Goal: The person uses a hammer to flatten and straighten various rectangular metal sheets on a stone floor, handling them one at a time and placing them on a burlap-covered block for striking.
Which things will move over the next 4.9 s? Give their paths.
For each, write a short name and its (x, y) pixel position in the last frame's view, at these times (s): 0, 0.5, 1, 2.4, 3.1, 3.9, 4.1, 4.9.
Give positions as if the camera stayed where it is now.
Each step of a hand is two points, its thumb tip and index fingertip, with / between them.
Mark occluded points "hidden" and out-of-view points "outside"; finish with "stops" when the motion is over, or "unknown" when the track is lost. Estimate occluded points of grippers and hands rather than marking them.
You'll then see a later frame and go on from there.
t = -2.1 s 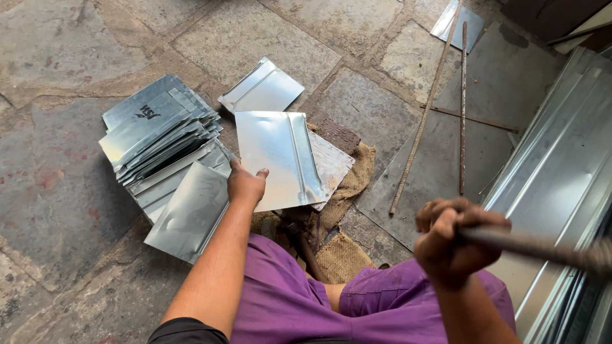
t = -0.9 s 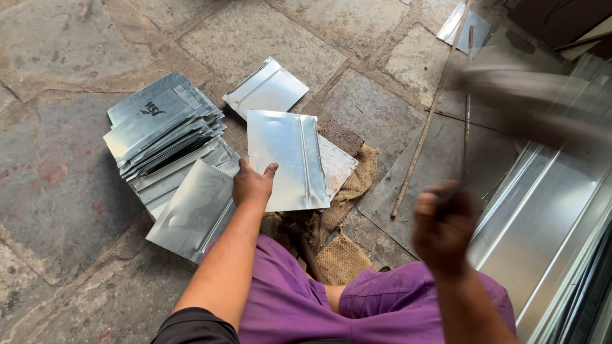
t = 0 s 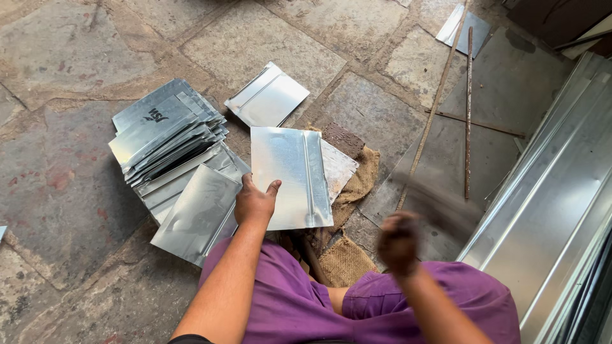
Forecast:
ball-peen hammer: (416, 216) (540, 244) (414, 152) (497, 139) (493, 145) (513, 133) (556, 183) (416, 183)
ridged rectangular metal sheet: (290, 178) (291, 180) (290, 187) (296, 200) (298, 203) (299, 200) (281, 176) (272, 172)
left hand: (280, 183)/(250, 177) (281, 186)/(252, 181) (281, 193)/(251, 187) (284, 205)/(253, 193) (285, 208)/(255, 196) (291, 210)/(258, 185) (278, 189)/(242, 175) (265, 182)/(232, 175)
right hand: (390, 211)/(384, 215) (448, 211)/(456, 209) (400, 192)/(400, 192) (425, 188)/(431, 186) (422, 175)/(427, 173) (462, 149)/(475, 132) (504, 185)/(536, 154) (405, 207)/(406, 184)

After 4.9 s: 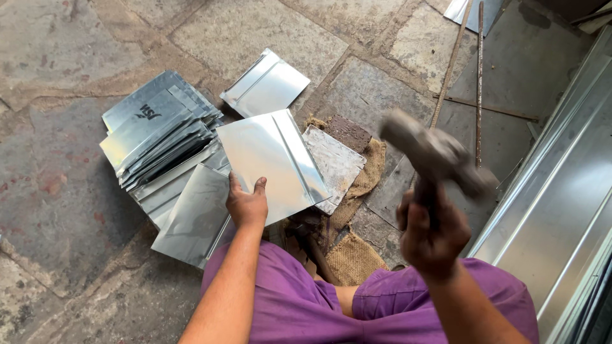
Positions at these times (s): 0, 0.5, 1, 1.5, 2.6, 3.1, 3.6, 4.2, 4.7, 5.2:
ball-peen hammer: (429, 186) (395, 192) (388, 178) (361, 195) (347, 204) (416, 205) (452, 162) (416, 134) (378, 135) (348, 172)
ridged rectangular metal sheet: (272, 167) (270, 168) (280, 171) (280, 173) (282, 173) (285, 176) stops
left hand: (265, 179)/(230, 173) (262, 178)/(227, 172) (270, 180)/(237, 171) (269, 181)/(236, 172) (268, 184)/(237, 173) (272, 184)/(241, 175) stops
right hand: (417, 213)/(417, 187) (395, 213)/(399, 188) (389, 200)/(391, 181) (362, 211)/(362, 203) (351, 217)/(352, 204) (386, 209)/(388, 197) (429, 194)/(435, 160) (402, 176)/(406, 150) (381, 162)/(379, 152) (352, 184)/(352, 179)

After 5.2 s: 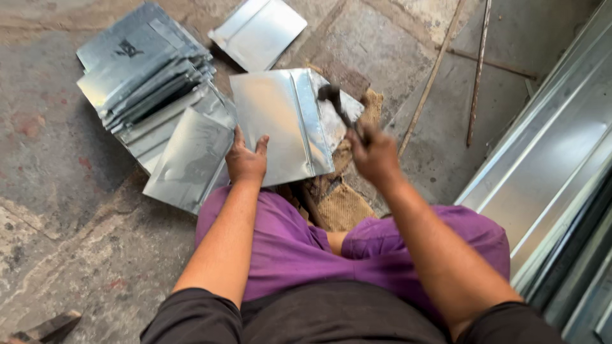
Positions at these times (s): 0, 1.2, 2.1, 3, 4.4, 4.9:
ball-peen hammer: (346, 118) (342, 125) (423, 24) (363, 113) (353, 77) (339, 110)
ridged rectangular metal sheet: (280, 127) (281, 124) (286, 131) (287, 134) stops
left hand: (267, 135)/(234, 123) (279, 148)/(234, 126) (280, 151)/(238, 125) (280, 154)/(238, 129) stops
right hand: (350, 131)/(350, 127) (347, 139)/(348, 133) (416, 60)/(408, 56) (357, 121)/(355, 111) (356, 100)/(354, 91) (344, 122)/(346, 111)

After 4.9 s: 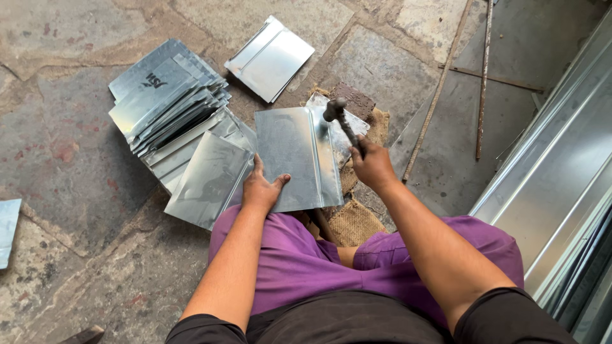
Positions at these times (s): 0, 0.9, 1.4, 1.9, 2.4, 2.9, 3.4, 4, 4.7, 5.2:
ball-peen hammer: (347, 131) (372, 100) (345, 112) (353, 133) (347, 146) (354, 160) (361, 173) (395, 177) (394, 167) (491, 195)
ridged rectangular metal sheet: (297, 159) (299, 162) (297, 161) (291, 157) (290, 151) (285, 147) (284, 149) (308, 116) (301, 143) (291, 123)
left hand: (290, 176)/(252, 155) (290, 177)/(252, 155) (287, 178)/(251, 156) (283, 173)/(245, 155) (283, 167)/(246, 154) (279, 162)/(241, 152) (269, 157)/(249, 152) (266, 128)/(270, 126) (282, 139)/(266, 154) (275, 117)/(259, 135)
right hand: (352, 143)/(354, 132) (367, 124)/(368, 110) (349, 131)/(351, 117) (355, 154)/(357, 140) (352, 164)/(353, 157) (356, 179)/(358, 163) (363, 187)/(368, 173) (391, 181)/(388, 183) (387, 179)/(389, 170) (423, 186)/(431, 169)

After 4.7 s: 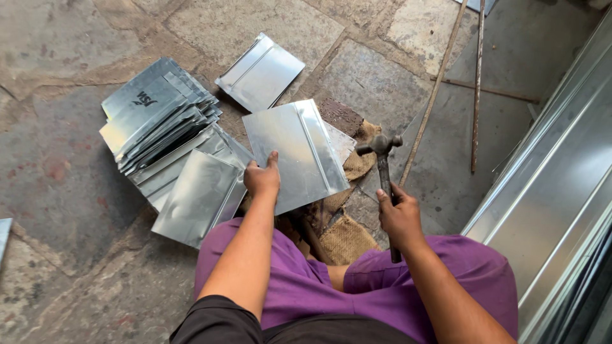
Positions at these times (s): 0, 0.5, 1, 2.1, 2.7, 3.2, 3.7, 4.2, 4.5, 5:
ball-peen hammer: (384, 180) (474, 205) (392, 185) (401, 196) (397, 187) (460, 171) (430, 125) (364, 143) (386, 178) (442, 158)
ridged rectangular metal sheet: (295, 157) (285, 137) (287, 139) (288, 140) (289, 140) (293, 146) (294, 150) (293, 154) (295, 153) (300, 159)
left hand: (276, 153)/(261, 168) (269, 132)/(253, 149) (269, 133)/(253, 150) (269, 137)/(254, 153) (270, 138)/(257, 155) (274, 142)/(259, 157) (274, 147)/(259, 160) (273, 150)/(259, 163) (275, 152)/(261, 166) (279, 154)/(265, 168)
right hand: (378, 191)/(380, 183) (409, 197)/(417, 181) (373, 197)/(381, 178) (367, 192)/(372, 186) (367, 191)/(376, 174) (415, 191)/(434, 163) (406, 168)/(415, 144) (365, 168)/(374, 147) (367, 182)/(368, 178) (407, 173)/(418, 153)

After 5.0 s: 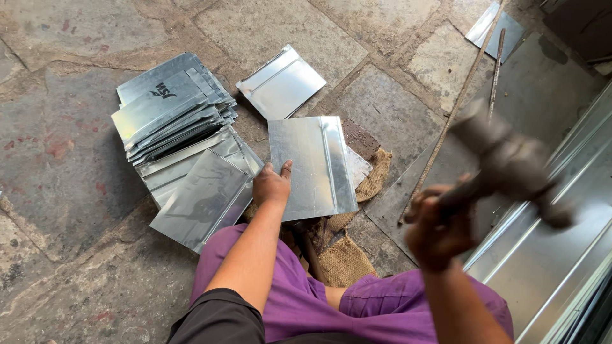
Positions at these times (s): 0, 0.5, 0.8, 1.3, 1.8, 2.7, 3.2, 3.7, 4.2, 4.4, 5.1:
ball-peen hammer: (469, 191) (440, 162) (355, 194) (380, 190) (451, 199) (379, 157) (359, 181) (398, 176) (449, 152) (350, 172) (349, 163)
ridged rectangular metal sheet: (311, 168) (310, 171) (310, 174) (312, 176) (312, 181) (313, 181) (314, 185) stops
left hand: (291, 161)/(275, 173) (290, 164)/(273, 176) (292, 165)/(274, 176) (292, 168)/(273, 176) (292, 171)/(274, 180) (291, 174)/(276, 182) (292, 176)/(275, 183) stops
right hand: (430, 200)/(444, 182) (420, 195)/(428, 180) (362, 206)/(366, 190) (372, 207)/(376, 195) (427, 209)/(430, 189) (380, 179)/(379, 171) (364, 196)/(365, 189) (385, 189)/(386, 172) (423, 173)/(421, 158) (362, 184)/(362, 172) (354, 185)/(358, 170)

